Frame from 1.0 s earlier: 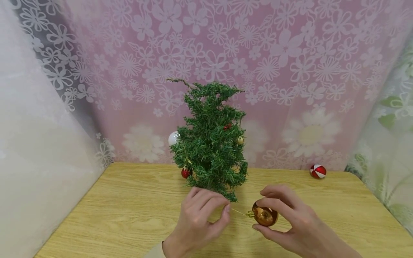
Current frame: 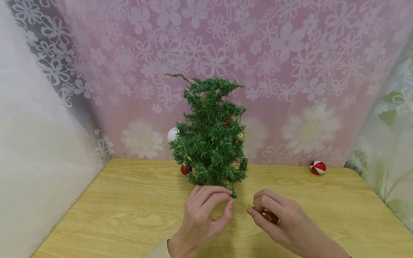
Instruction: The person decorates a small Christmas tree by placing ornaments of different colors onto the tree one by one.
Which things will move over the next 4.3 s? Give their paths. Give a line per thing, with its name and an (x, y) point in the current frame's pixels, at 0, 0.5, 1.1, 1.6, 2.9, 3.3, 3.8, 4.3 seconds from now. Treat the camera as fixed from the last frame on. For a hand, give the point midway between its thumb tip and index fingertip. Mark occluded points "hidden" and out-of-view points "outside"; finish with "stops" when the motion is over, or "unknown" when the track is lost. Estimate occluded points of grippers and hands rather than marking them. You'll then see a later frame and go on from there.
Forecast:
large shiny copper-gold ball ornament: (270, 216) (268, 214) (236, 219) (232, 204) (224, 205) (210, 202) stops
left hand: (235, 199) (239, 202) (234, 200) (229, 186) (224, 180) (218, 176) (206, 173) (199, 171)
right hand: (256, 214) (250, 210) (252, 204) (248, 189) (242, 185) (266, 175) (298, 163) (319, 162)

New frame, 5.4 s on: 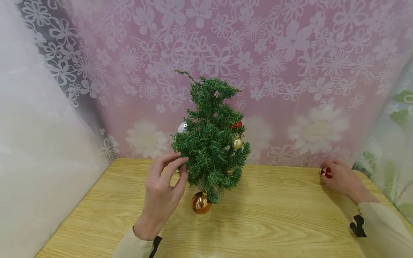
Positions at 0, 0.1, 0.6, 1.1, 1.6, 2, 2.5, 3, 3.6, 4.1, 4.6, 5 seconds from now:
red and white striped ball ornament: (327, 173) (327, 173) (317, 168) (297, 169) (287, 172) (283, 175) (276, 179) (265, 188) (256, 198) (257, 199) (256, 200) (259, 206)
left hand: (190, 163) (192, 163) (204, 169) (209, 170) (204, 168) (204, 169) (203, 169) (229, 190) (239, 197) (230, 192) (231, 193) (236, 194)
right hand: (324, 172) (324, 172) (314, 168) (300, 169) (296, 174) (294, 177) (289, 179) (277, 189) (267, 200) (267, 197) (257, 201) (248, 202)

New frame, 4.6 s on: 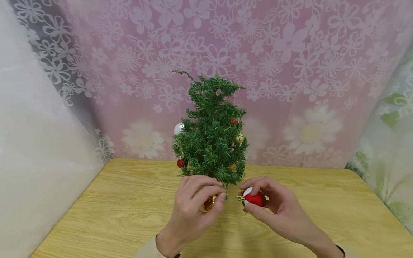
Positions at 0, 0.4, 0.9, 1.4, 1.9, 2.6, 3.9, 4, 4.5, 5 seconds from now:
red and white striped ball ornament: (254, 199) (256, 204) (256, 207) (255, 207) (256, 207) (255, 208) (223, 174) (221, 168) (215, 149) (213, 146)
left hand: (228, 192) (233, 194) (233, 196) (235, 197) (236, 199) (235, 200) (222, 155) (220, 150) (213, 126) (212, 119)
right hand: (254, 200) (244, 201) (241, 203) (241, 203) (242, 203) (240, 204) (236, 158) (234, 151) (224, 123) (218, 117)

